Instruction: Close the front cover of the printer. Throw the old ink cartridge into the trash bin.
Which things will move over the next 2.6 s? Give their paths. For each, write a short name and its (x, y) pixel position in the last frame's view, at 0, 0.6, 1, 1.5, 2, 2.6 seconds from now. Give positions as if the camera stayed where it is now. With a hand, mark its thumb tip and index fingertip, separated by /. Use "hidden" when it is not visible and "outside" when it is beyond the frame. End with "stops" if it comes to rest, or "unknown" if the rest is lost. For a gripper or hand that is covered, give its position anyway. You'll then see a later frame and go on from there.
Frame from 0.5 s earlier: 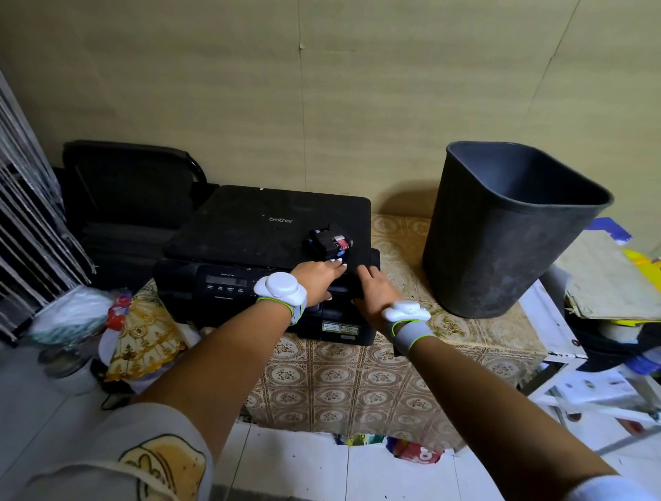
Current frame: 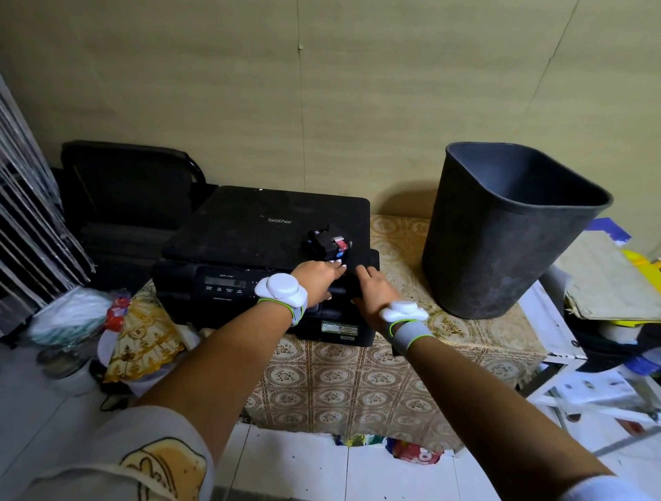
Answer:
black ink cartridge with blue label: (321, 248) (321, 248) (321, 248) (318, 242) (342, 233) (509, 162)
black ink cartridge with pink label: (334, 241) (334, 241) (334, 241) (330, 239) (365, 209) (553, 162)
left hand: (329, 289)/(347, 258) (335, 284)/(347, 258) (309, 246)/(316, 221) (328, 260)/(311, 221) (348, 242)/(327, 201) (505, 170)/(489, 126)
right hand: (355, 300)/(356, 278) (353, 298)/(356, 276) (344, 258)/(360, 240) (317, 252)/(341, 234) (364, 215)/(386, 201) (534, 169)/(574, 164)

